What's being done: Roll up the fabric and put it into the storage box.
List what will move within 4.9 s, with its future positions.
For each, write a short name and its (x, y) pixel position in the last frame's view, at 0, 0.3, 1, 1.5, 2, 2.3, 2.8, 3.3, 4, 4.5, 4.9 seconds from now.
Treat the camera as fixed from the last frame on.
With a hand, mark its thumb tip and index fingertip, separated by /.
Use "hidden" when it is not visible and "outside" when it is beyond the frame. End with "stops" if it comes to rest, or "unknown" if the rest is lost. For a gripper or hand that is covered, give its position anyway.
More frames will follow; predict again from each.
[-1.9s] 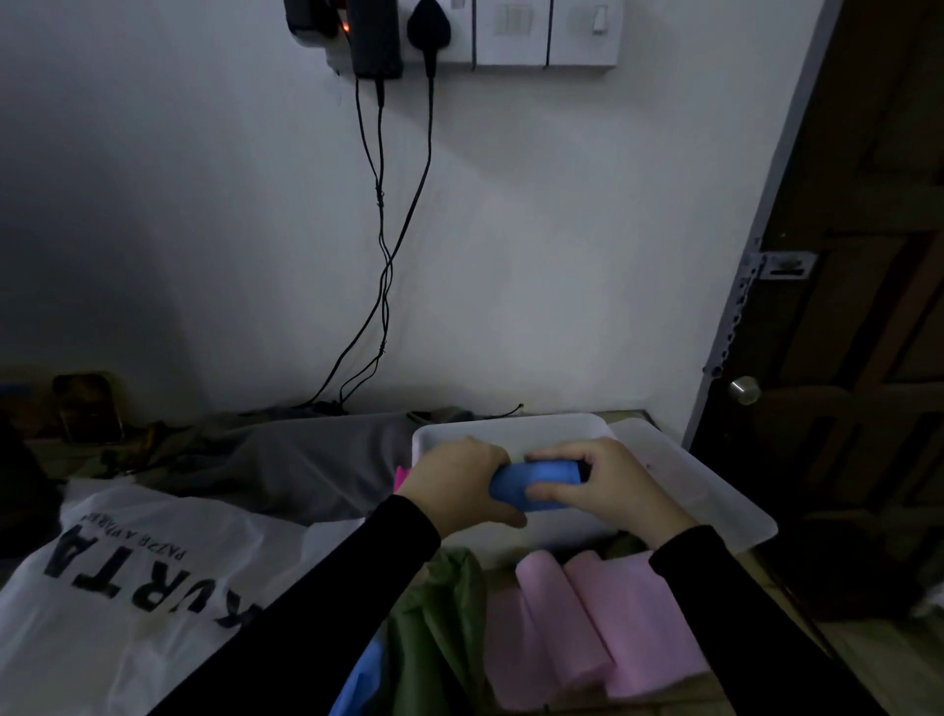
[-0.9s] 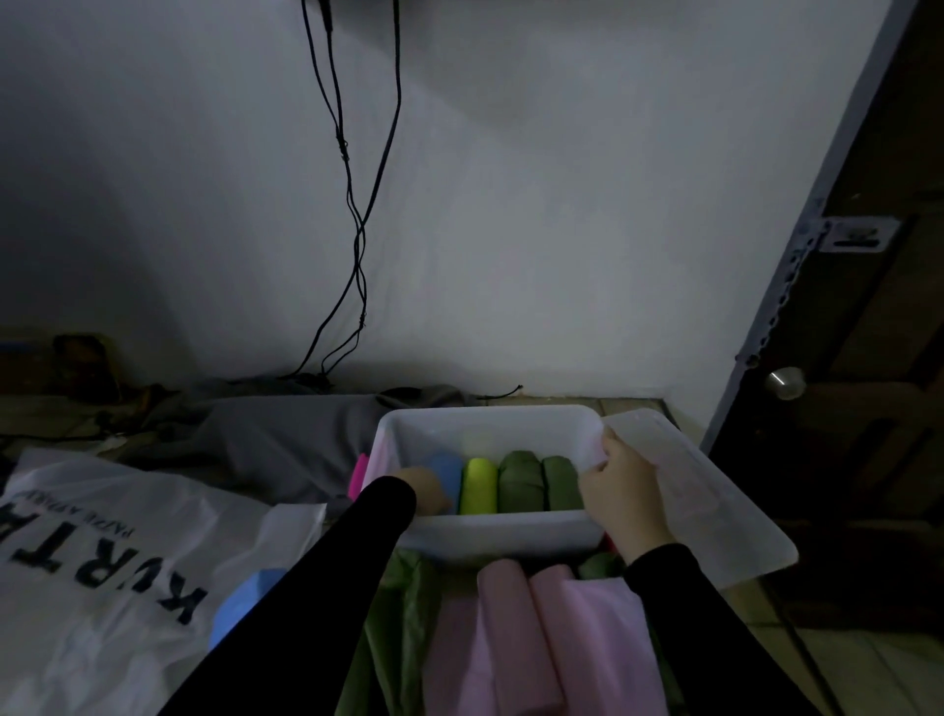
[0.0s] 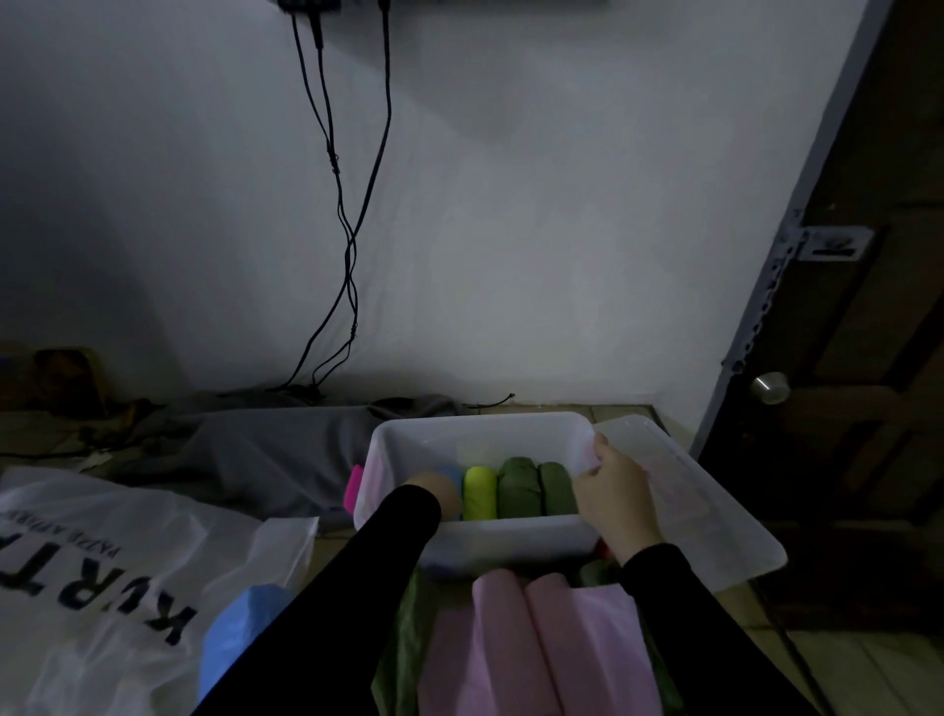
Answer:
blue fabric roll: (240, 632) (240, 632) (234, 715) outside (236, 627) (265, 603) (319, 584) (352, 543) (313, 512) (289, 551) (329, 556)
left hand: (453, 498)/(445, 492) (454, 442)/(443, 430) outside/(274, 587) outside/(267, 612) outside/(211, 518) outside/(225, 492) (308, 693)/(297, 502) (307, 663)/(285, 465) (302, 604)/(309, 463) (292, 647)/(291, 461) (342, 660)/(346, 437)
right hand: (591, 469)/(592, 442) (589, 468)/(590, 445) (240, 659)/(262, 678) (248, 669)/(255, 699) (216, 590)/(279, 559) (275, 568)/(275, 559) (386, 492)/(382, 510) (461, 449)/(468, 495) (287, 500)/(311, 470) (295, 475)/(293, 506) (304, 496)/(337, 519)

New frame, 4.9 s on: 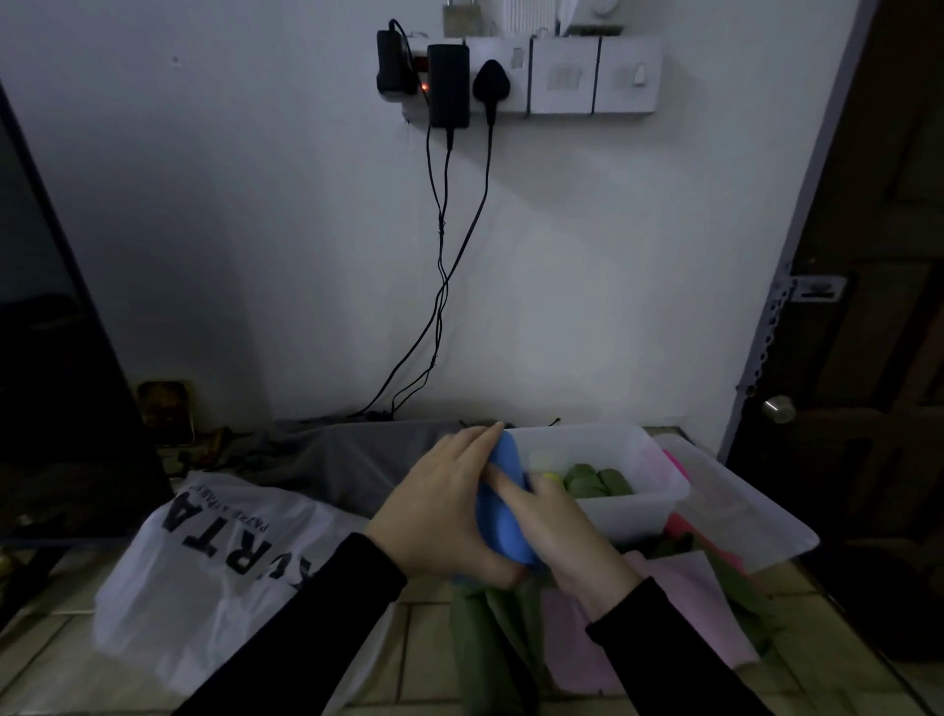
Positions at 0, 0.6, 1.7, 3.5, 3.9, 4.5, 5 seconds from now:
blue fabric roll: (503, 502) (517, 518) (563, 457) hidden hidden hidden (529, 480)
pink fabric roll: (578, 642) (578, 642) (578, 642) (578, 642) (578, 642) (578, 642) (642, 604)
left hand: (531, 569)/(508, 415) (537, 586)/(515, 436) (563, 454)/(560, 457) unknown
right hand: (478, 460)/(486, 487) (496, 463)/(497, 484) (596, 418)/(581, 435) (650, 464)/(651, 442) (651, 465)/(652, 442) (642, 468)/(648, 452) (624, 585)/(628, 586)

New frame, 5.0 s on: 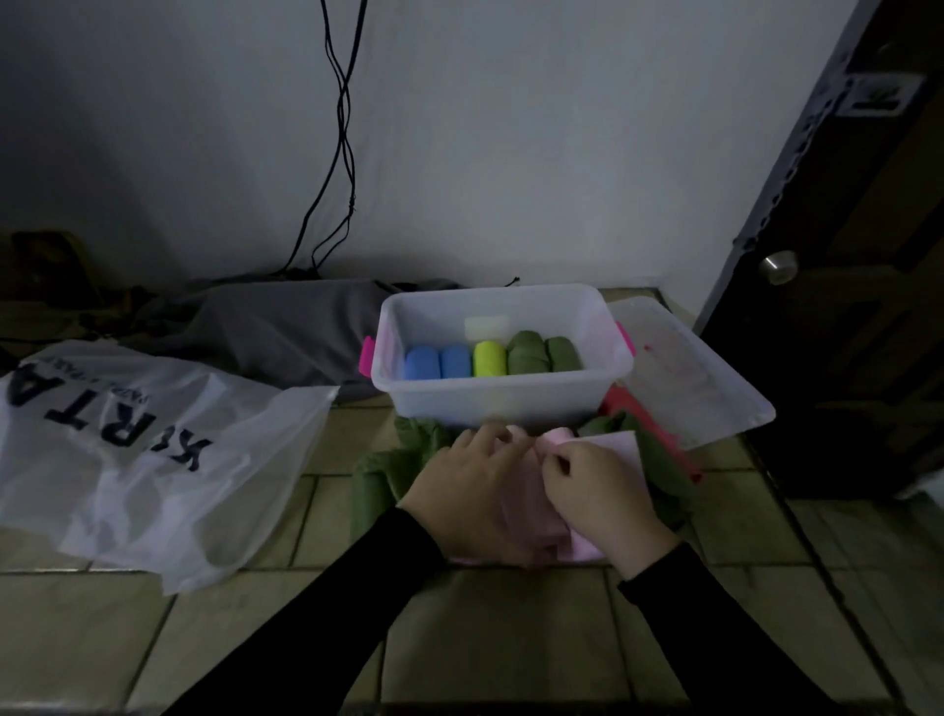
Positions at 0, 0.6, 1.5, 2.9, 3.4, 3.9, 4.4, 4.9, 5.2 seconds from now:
pink fabric roll: (528, 499) (527, 463) (522, 388) (530, 322) (543, 333) (567, 315) (572, 294) (570, 343) (568, 348)
left hand: (554, 551)/(540, 437) (549, 545)/(535, 393) (509, 472)/(508, 327) (561, 370)/(516, 247) (572, 391)/(562, 227) (546, 285)/(560, 275) (559, 270)/(576, 296) (552, 329)/(540, 335) (555, 346)/(539, 354)
right hand: (536, 465)/(541, 466) (529, 408)/(506, 412) (548, 323)/(565, 335) (536, 258)/(500, 264) (539, 256)/(500, 288) (575, 246)/(539, 279) (602, 232)/(588, 243) (611, 326)/(600, 317) (612, 322)/(611, 299)

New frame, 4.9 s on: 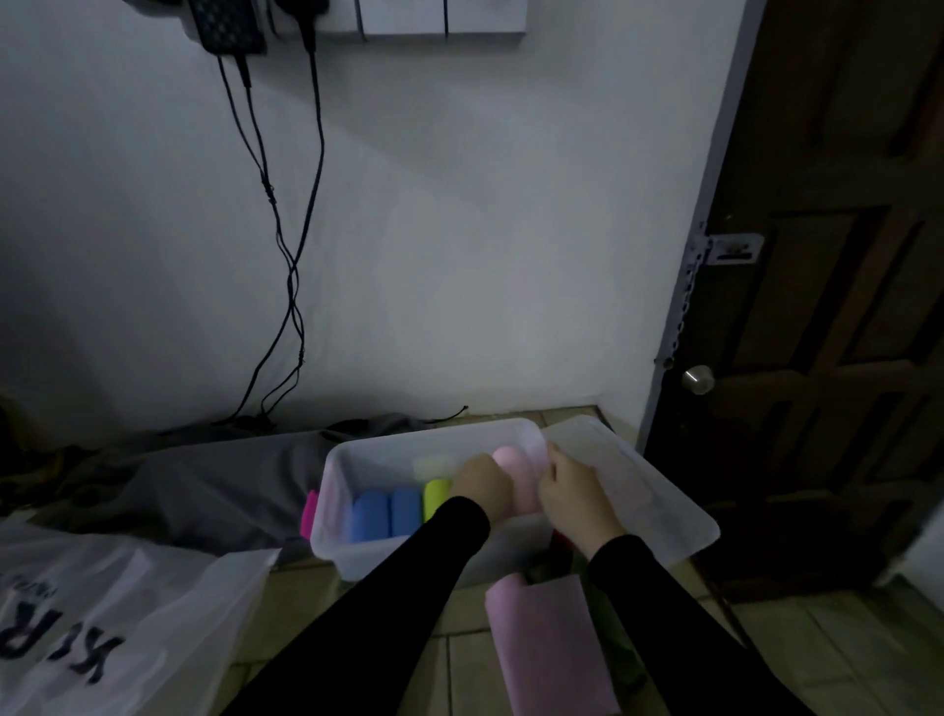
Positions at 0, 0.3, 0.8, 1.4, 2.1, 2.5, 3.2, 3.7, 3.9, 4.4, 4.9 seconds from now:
pink fabric roll: (549, 645) (549, 645) (549, 645) (537, 654) (480, 635) (458, 594) (424, 564) (330, 571) (328, 586) (391, 561) (432, 525)
left hand: (495, 468)/(486, 471) (501, 482)/(488, 489) (502, 473)/(499, 470) outside/(516, 575) (504, 707)/(456, 532) (428, 708)/(413, 518) (369, 701)/(391, 474) (346, 693)/(373, 468) (343, 715)/(376, 480) (403, 668)/(404, 446) (437, 577)/(445, 446)
right hand: (548, 463)/(540, 451) (549, 459)/(547, 434) (544, 463)/(549, 448) (532, 599)/(549, 590) (470, 570)/(456, 596) (493, 507)/(525, 561) (480, 497)/(491, 508) (315, 520)/(326, 514) (328, 511)/(304, 534) (384, 481)/(392, 509) (449, 456)/(408, 475)

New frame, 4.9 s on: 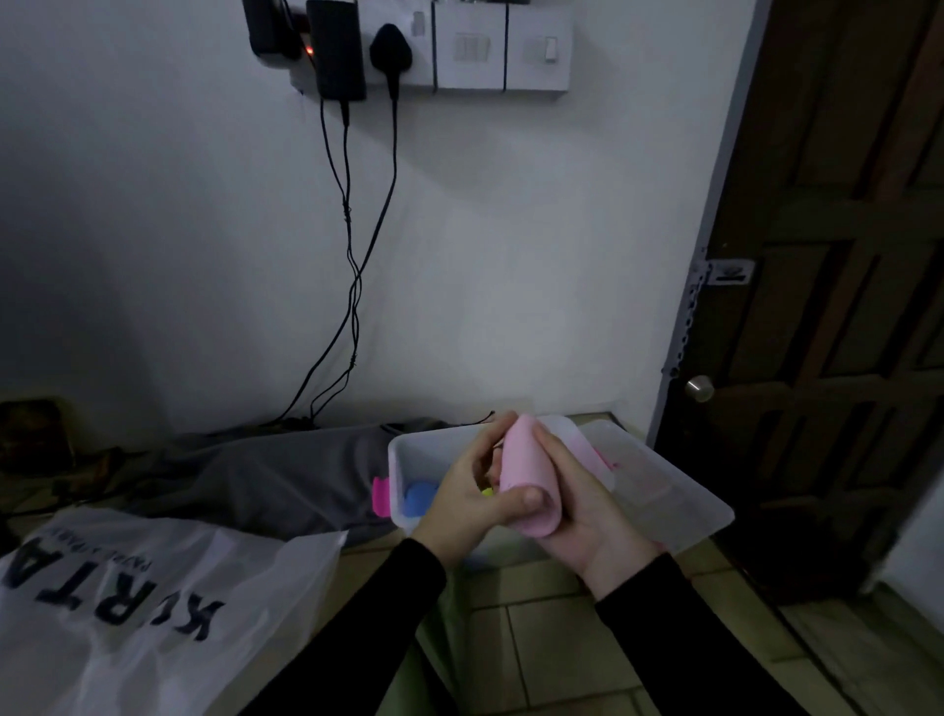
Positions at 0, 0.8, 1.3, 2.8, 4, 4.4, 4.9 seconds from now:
pink fabric roll: (529, 477) (556, 427) (537, 462) (592, 460) stops
dark green fabric roll: (595, 645) (595, 645) (595, 645) (760, 573) (755, 498) (693, 446) (755, 476)
left hand: (554, 505)/(521, 422) (542, 423)/(534, 444) (513, 467)/(510, 473) (695, 642)/(617, 513) (657, 535)/(576, 430) (630, 461)/(555, 390) (671, 518)/(582, 426)
right hand: (534, 425)/(504, 439) (578, 397)/(574, 401) (576, 445)/(574, 437) (627, 571)/(639, 558) (629, 467)/(626, 481) (685, 430)/(588, 462) (621, 446)/(589, 454)

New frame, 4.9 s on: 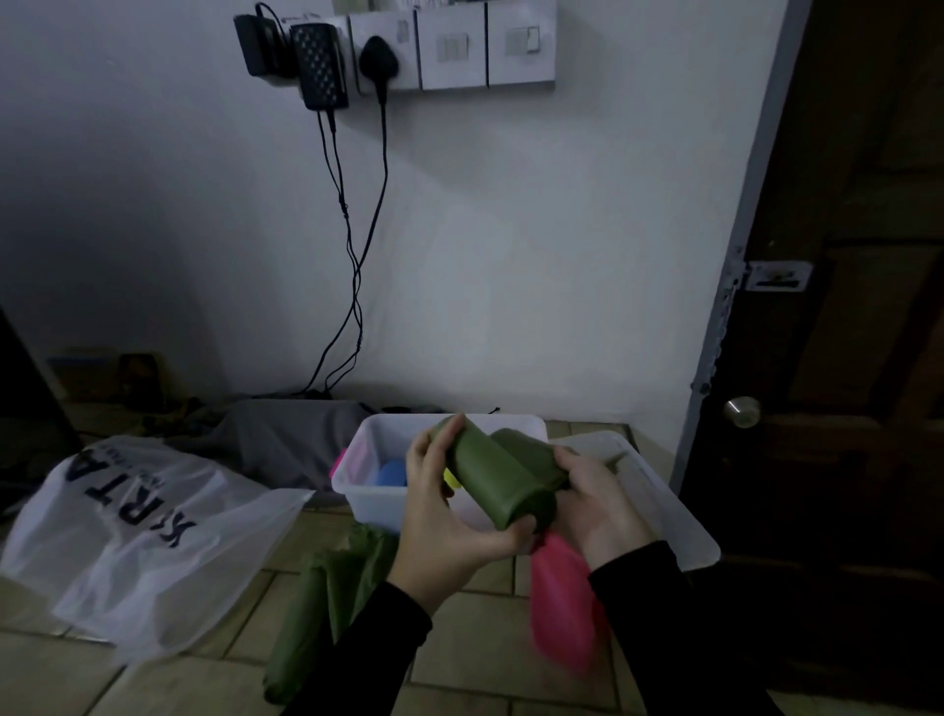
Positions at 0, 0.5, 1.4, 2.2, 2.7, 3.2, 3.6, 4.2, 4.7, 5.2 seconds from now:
dark green fabric roll: (501, 472) (522, 490) (531, 476) (526, 480) (518, 539) (511, 497) (431, 433) (412, 442) (399, 448) (389, 463)
left hand: (531, 523)/(472, 418) (533, 534)/(516, 506) (548, 525)/(533, 449) (559, 513)/(502, 420) (497, 548)/(530, 487) (498, 518)/(486, 486) (449, 431)/(417, 454) unknown
right hand: (547, 449)/(514, 453) (505, 474)/(487, 483) (530, 460)/(503, 465) (501, 473)/(499, 452) (494, 506)/(480, 502) (499, 482)/(498, 470) (512, 468)/(545, 438) (525, 479)/(556, 439) (523, 479)/(557, 439) (490, 455)/(508, 427)

